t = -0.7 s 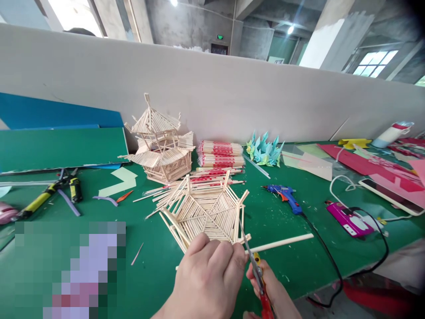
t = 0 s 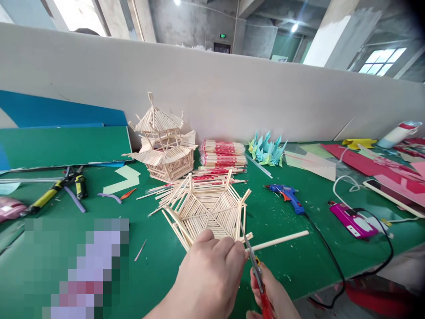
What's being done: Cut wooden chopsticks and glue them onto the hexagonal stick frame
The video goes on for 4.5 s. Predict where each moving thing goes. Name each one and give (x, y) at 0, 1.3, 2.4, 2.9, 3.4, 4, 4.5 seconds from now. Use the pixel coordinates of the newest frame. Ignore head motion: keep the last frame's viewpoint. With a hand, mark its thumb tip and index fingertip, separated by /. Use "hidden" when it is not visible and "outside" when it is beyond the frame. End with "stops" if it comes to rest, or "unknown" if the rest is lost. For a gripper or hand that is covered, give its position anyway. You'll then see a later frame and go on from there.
wooden chopstick: (262, 245) (261, 241) (258, 240) (258, 238) (237, 187) (241, 214) (236, 240)
red and yellow scissors: (257, 275) (257, 272) (255, 272) (255, 272) (268, 253) (283, 230) (279, 228)
left hand: (238, 257)/(241, 271) (238, 251)/(241, 265) (243, 256)/(241, 252) (240, 260)/(242, 247) (215, 218)/(224, 216) (224, 222)/(225, 238) (224, 245)/(227, 266)
right hand: (250, 255)/(246, 278) (253, 255)/(247, 279) (247, 260)/(246, 291) (239, 272)/(238, 291) unknown

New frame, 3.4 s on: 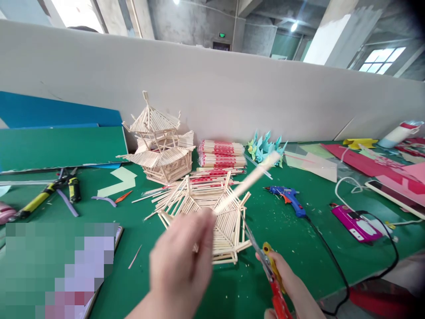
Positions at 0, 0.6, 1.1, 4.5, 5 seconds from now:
wooden chopstick: (236, 193) (241, 220) (235, 250) (216, 289) (220, 273)
red and yellow scissors: (269, 259) (285, 235) stops
left hand: (212, 228)/(222, 226) (222, 230)/(224, 247) (222, 256)/(225, 279) (210, 295)/(212, 287) (218, 269)/(221, 280)

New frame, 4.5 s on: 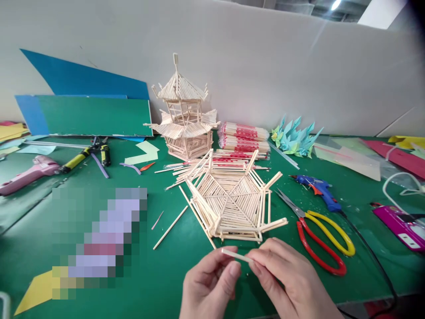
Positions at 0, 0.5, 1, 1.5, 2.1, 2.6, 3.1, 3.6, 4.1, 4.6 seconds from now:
wooden chopstick: (242, 258) (249, 242) (247, 233) (247, 225) (245, 226) (245, 224) (244, 223) (247, 225) (246, 225) (243, 225)
left hand: (239, 261)/(238, 255) (247, 238)/(249, 249) (245, 228)/(250, 238) (247, 225)/(248, 232) (245, 224)/(249, 234) (247, 223)/(250, 230) (246, 223)/(249, 227) (243, 221)/(246, 223) (242, 219)/(249, 228) (243, 221)/(252, 232)
right hand: (256, 265)/(246, 271) (288, 238)/(287, 221) (267, 236)/(262, 221) (268, 231)/(263, 224) (266, 231)/(264, 228) (267, 229)/(263, 228) (267, 227)/(263, 226) (267, 229)/(263, 227) (269, 232)/(267, 220) (253, 236)/(242, 222)

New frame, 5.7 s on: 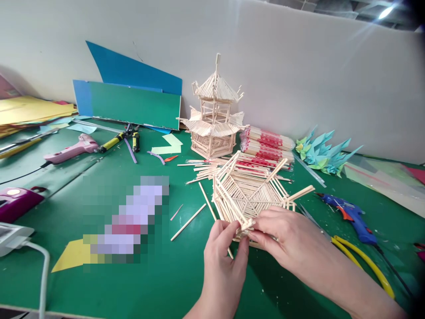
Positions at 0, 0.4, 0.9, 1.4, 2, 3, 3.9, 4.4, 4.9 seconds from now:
wooden chopstick: (254, 230) (254, 230) (254, 230) (254, 230) (254, 230) (264, 236) (286, 252) (303, 265) (332, 274)
left hand: (243, 236)/(247, 229) (240, 233)/(248, 239) (241, 232)/(249, 240) (241, 233)/(249, 241) (241, 233)/(249, 238) (244, 232)/(242, 229) (286, 248)/(291, 249) (326, 264)/(326, 275) (345, 259)/(349, 271)
right hand: (254, 231)/(254, 244) (253, 232)/(257, 247) (252, 232)/(254, 246) (253, 232)/(259, 249) (251, 231)/(257, 248) (324, 203)/(305, 192) (299, 243)/(294, 234) (313, 246)/(306, 228) (385, 244)/(374, 235)

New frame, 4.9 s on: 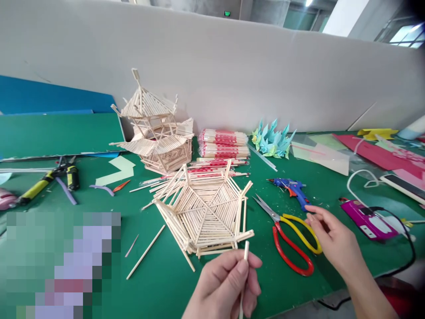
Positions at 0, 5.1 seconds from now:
wooden chopstick: (244, 279) (214, 190)
left hand: (252, 262)/(261, 268) (208, 178)/(211, 180)

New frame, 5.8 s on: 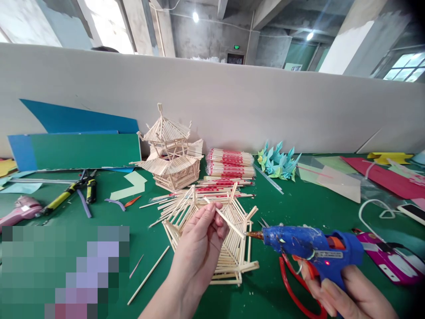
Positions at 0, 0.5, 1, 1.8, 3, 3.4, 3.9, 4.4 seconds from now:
wooden chopstick: (224, 217) (219, 218) (269, 303) outside (211, 292) (213, 286) (212, 277) (212, 276)
blue hot glue gun: hidden (319, 211) (306, 224) (293, 243) stops
left hand: (219, 206)/(221, 207) (220, 214)/(226, 215) (262, 280)/(273, 294) outside (199, 281)/(197, 273) (201, 278)/(201, 282) (199, 280)/(201, 285) (200, 279)/(200, 286)

